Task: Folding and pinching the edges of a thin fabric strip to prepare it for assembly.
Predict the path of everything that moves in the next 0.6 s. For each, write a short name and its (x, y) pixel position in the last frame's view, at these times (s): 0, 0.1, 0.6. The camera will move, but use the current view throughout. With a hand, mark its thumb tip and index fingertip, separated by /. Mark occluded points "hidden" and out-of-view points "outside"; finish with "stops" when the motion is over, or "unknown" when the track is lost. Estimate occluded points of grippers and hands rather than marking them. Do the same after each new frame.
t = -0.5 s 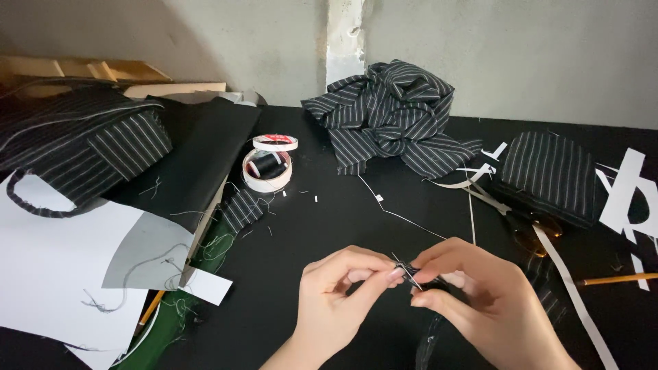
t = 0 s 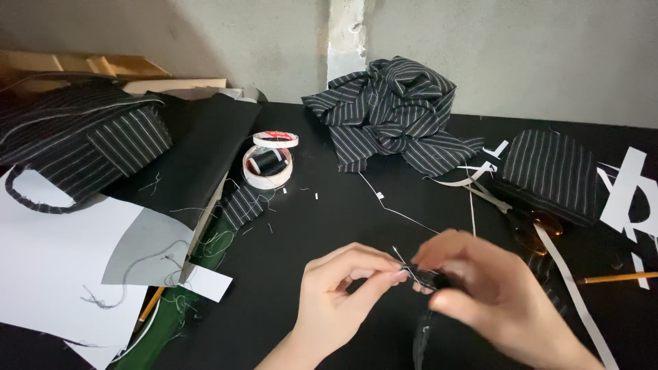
silver sewing needle: (406, 265) (418, 277) (414, 260)
right hand: (432, 289)/(417, 266) (422, 271)/(405, 265) (419, 228)/(401, 248)

